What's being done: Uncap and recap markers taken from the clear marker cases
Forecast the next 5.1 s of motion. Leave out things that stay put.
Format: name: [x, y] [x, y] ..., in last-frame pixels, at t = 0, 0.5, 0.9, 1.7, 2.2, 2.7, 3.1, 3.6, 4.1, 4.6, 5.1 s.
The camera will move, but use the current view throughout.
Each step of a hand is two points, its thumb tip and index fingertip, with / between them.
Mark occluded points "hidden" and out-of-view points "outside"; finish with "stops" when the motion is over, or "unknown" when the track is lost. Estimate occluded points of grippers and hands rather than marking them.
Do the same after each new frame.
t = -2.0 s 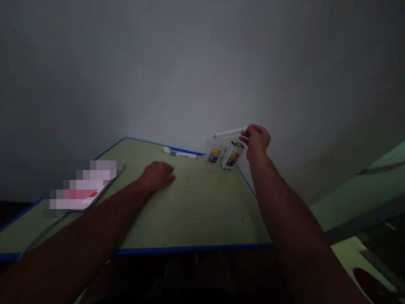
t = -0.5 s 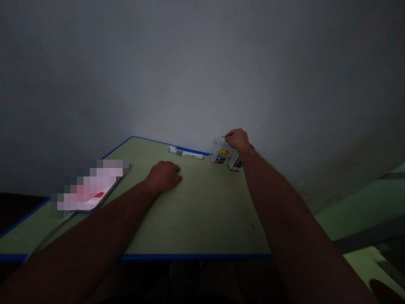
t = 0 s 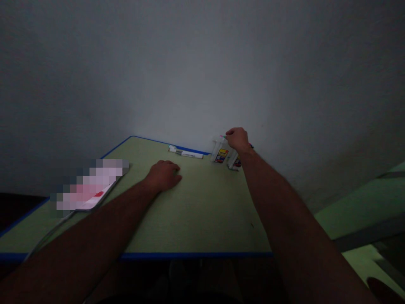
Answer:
white marker with orange end: [190, 155] [190, 155] [190, 155] [188, 159] [202, 168] [207, 169] stops
white marker cap: [172, 150] [172, 150] [172, 150] [172, 150] [172, 150] [172, 150] [172, 150] [171, 154] [170, 158] [178, 169] [179, 172]
left hand: [181, 176]/[178, 170] [181, 176]/[178, 170] [181, 175]/[178, 170] [180, 174]/[177, 172] [179, 174]/[177, 170] [179, 172]/[175, 169] [174, 158]/[172, 151] [175, 155]/[174, 149] [173, 164]/[171, 158] [183, 174]/[181, 169] [179, 175]/[178, 172]
right hand: [228, 137]/[226, 135] [207, 142]/[206, 144] [194, 159]/[193, 154] [192, 162]/[192, 162] [201, 165]/[201, 167] stops

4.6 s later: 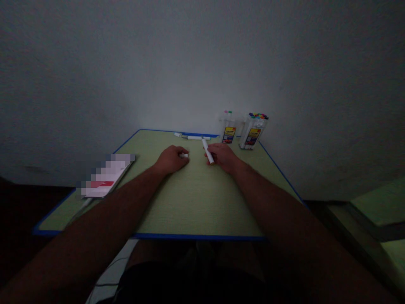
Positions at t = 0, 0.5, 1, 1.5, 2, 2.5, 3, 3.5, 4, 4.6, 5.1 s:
white marker cap: [184, 155] [185, 158] [186, 153] [185, 149] [185, 149] [184, 149] [184, 148] [183, 145] [181, 145] [177, 140] [177, 141]
left hand: [187, 159]/[186, 154] [184, 161]/[184, 158] [184, 156]/[185, 154] [187, 153]/[185, 150] [187, 152]/[185, 150] [186, 151]/[184, 149] [186, 151]/[184, 149] [186, 148]/[181, 149] [184, 146]/[180, 145] [176, 137]/[176, 143] [176, 141]/[175, 143]

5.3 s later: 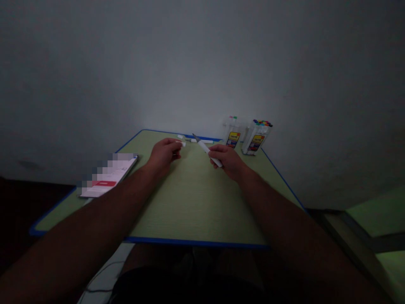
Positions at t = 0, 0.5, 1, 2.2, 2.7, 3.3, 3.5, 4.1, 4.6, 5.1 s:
white marker with orange end: [208, 151] [208, 152] [212, 152] [210, 154] [210, 153] [210, 154] [210, 154] [209, 157] [205, 162] [204, 163]
right hand: [207, 154]/[208, 152] [208, 155]/[209, 153] [210, 150]/[213, 153] [208, 153]/[210, 152] [208, 153]/[210, 152] [208, 153]/[209, 152] [208, 154]/[209, 153] [206, 156]/[207, 154] [203, 164]/[203, 161] [202, 166]/[202, 162]

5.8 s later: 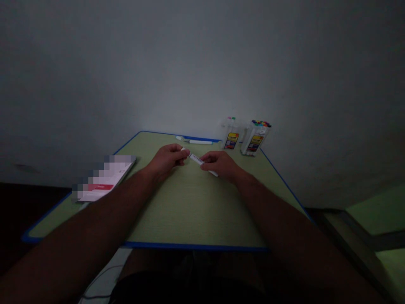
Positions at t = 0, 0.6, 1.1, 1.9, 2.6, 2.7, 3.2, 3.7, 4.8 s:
white marker with orange end: [202, 164] [198, 157] [200, 166] stops

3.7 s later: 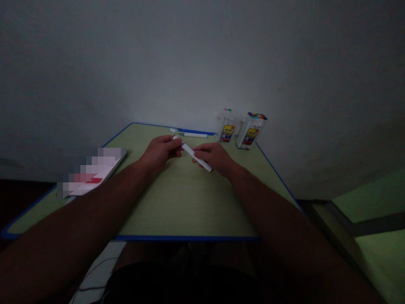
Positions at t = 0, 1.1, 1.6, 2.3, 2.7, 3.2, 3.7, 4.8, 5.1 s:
white marker with orange end: [193, 154] [193, 156] [193, 152] [193, 151] [193, 153] [193, 155] [191, 152] [178, 142] [178, 142]
white marker cap: [177, 139] [179, 139] [183, 139] [180, 136] [177, 137] [178, 139] [180, 138] [162, 132] [163, 132]
left hand: [185, 141]/[182, 145] [187, 141]/[184, 148] [190, 144]/[183, 143] [188, 139]/[181, 144] [185, 139]/[182, 145] [184, 141]/[183, 146] [187, 142]/[184, 143] [168, 132]/[168, 134] [169, 132]/[165, 133]
right hand: [193, 154]/[190, 153] [191, 154]/[188, 152] [194, 153]/[192, 152] [192, 154]/[193, 152] [192, 153]/[192, 156] [191, 152]/[190, 157] [192, 152]/[193, 156] [194, 143]/[193, 154] [192, 145]/[193, 155]

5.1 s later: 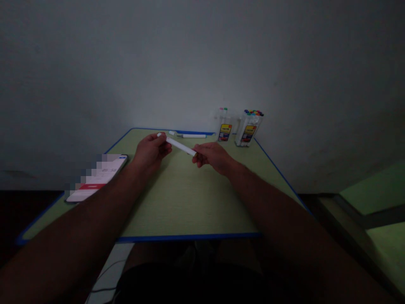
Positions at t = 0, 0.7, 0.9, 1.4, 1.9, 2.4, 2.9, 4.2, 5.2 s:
white marker with orange end: [177, 144] [175, 142] [174, 142] [176, 144] [186, 143] [182, 142] [185, 142] [201, 135] [237, 111]
white marker cap: [161, 135] [162, 130] [161, 128] [164, 131] [172, 134] hidden hidden hidden hidden
left hand: [167, 135]/[164, 136] [179, 141]/[164, 123] [178, 140]/[162, 120] [177, 142]/[164, 122] [175, 134]/[173, 127] [184, 142]/[183, 141] [184, 146]/[186, 141] [184, 153]/[186, 148] [187, 161]/[187, 156]
right hand: [191, 146]/[193, 156] [190, 159]/[186, 156] [189, 161]/[186, 157] [189, 163]/[185, 159] [201, 154]/[197, 151] [195, 155]/[194, 151] [200, 143]/[199, 142] [220, 122]/[222, 123] [246, 92]/[246, 90]

